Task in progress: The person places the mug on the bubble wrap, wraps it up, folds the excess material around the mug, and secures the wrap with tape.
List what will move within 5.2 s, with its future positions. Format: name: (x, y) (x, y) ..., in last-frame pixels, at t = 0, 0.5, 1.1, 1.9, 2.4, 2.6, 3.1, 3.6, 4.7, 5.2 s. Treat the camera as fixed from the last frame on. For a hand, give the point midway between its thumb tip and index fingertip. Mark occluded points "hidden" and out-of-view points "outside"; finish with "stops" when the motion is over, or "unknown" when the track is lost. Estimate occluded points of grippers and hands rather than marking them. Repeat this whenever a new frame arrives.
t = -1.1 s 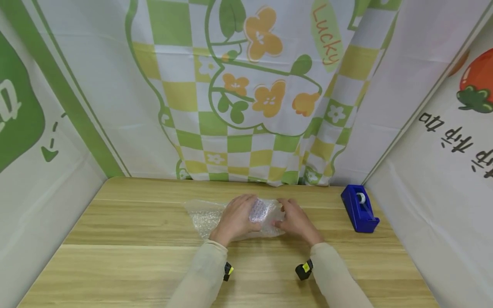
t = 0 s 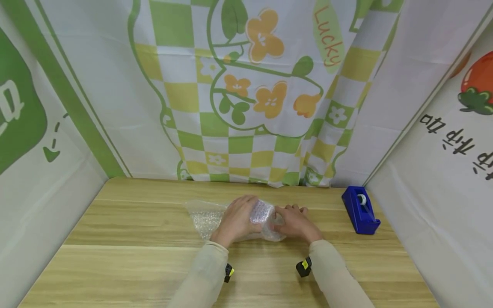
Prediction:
right hand: (265, 221) (265, 224) (267, 219) (272, 209) (274, 206) (273, 205) (270, 200) (267, 206) (256, 206) (255, 206)

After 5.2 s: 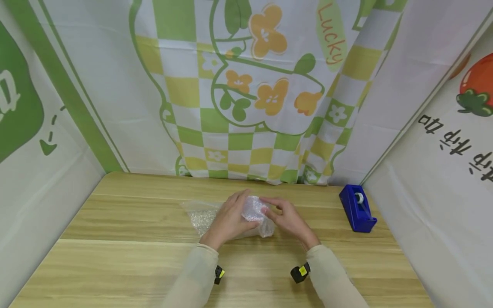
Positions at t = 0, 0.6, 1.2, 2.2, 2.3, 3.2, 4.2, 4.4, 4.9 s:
left hand: (248, 204) (228, 215) (222, 222) (216, 219) (216, 219) (215, 215) (216, 219) (215, 220) (212, 209)

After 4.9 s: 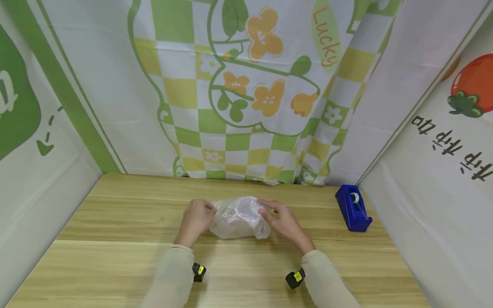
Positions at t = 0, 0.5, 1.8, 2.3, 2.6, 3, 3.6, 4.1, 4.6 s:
bubble wrap sheet with mug inside: (240, 218) (239, 218) (242, 217) (244, 217) (245, 216) (246, 217) (248, 216) stops
left hand: (209, 209) (206, 208) (212, 197) (223, 195) (227, 195) (226, 194) (230, 200) (239, 204) (248, 211)

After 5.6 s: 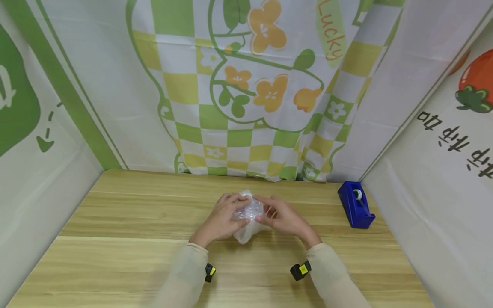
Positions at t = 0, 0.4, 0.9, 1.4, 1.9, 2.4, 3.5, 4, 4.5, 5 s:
right hand: (248, 206) (247, 207) (247, 206) (247, 207) (248, 205) (293, 198) (354, 212) (360, 210) (363, 214) (361, 216)

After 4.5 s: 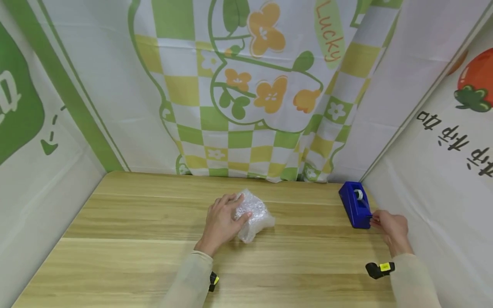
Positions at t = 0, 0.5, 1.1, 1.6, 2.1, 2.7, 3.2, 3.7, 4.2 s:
piece of clear tape: (371, 213) (369, 217) (374, 222) (375, 224) (376, 222) (373, 221) (372, 220) (373, 221) (370, 224)
right hand: (364, 214) (362, 216) (365, 218) (366, 226) (365, 222) (362, 220) stops

